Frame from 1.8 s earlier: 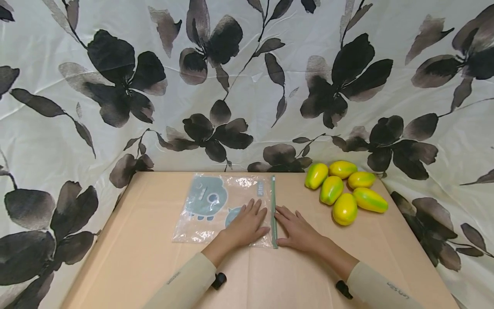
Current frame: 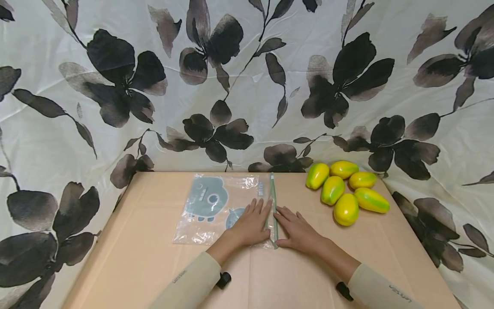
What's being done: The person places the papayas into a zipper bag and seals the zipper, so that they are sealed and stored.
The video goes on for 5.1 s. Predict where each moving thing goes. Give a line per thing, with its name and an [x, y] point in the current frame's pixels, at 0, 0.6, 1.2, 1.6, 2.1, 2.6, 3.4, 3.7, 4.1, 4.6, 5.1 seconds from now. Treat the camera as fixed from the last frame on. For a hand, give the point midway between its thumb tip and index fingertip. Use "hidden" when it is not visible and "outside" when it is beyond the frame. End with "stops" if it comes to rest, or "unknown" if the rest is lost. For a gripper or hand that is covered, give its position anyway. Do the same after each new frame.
right hand: [273, 230] [273, 230] [274, 218] [275, 212] unknown

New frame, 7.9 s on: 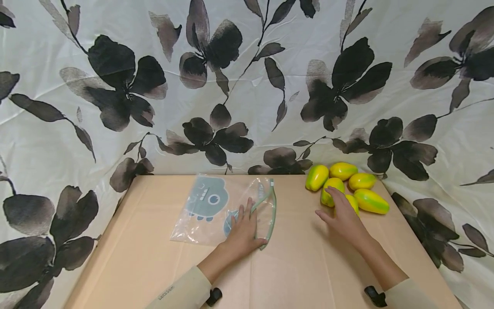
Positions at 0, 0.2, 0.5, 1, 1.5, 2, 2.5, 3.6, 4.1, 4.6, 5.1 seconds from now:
yellow-green papaya: [350, 204] [350, 204] [345, 209] [345, 208] [346, 209] [349, 208] [335, 203] [290, 204] [277, 203] [273, 202] [267, 202]
right hand: [321, 202] [334, 201] [345, 204] [348, 209] [349, 209] [352, 208] [338, 203] [294, 206] [281, 204] [276, 203] [273, 203]

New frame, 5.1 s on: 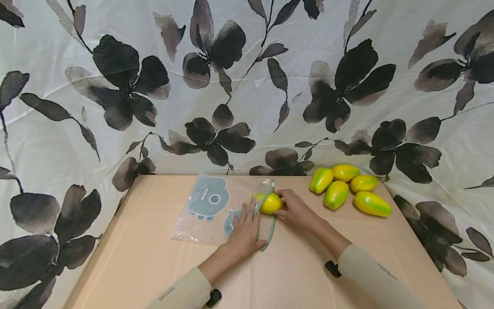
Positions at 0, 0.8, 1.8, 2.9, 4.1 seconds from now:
yellow-green papaya: [268, 203] [258, 197] stops
right hand: [274, 204] [270, 202] [280, 201] [338, 197] [373, 202]

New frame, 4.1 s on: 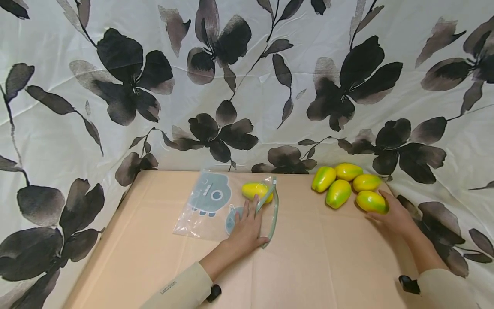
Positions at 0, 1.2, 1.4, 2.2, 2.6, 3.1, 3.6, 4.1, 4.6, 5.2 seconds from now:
yellow-green papaya: [372, 203] [375, 200] [368, 196] [326, 193] [308, 197] [293, 201] [285, 200] [279, 200] [276, 201] [271, 200]
right hand: [375, 202] [379, 202] [373, 197] [331, 194] [314, 198] [297, 201] [291, 201] [282, 201] [278, 202] [278, 202]

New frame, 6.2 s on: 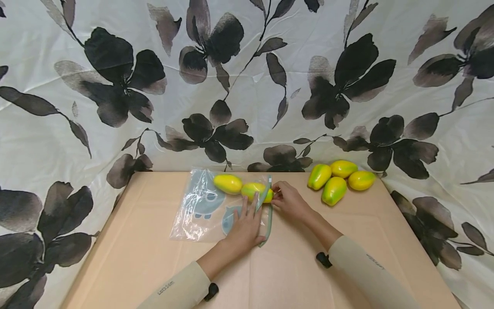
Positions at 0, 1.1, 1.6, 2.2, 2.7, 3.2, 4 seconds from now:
right hand: [270, 197] [280, 192] [309, 185] [335, 183] [334, 188] [339, 190] [339, 192]

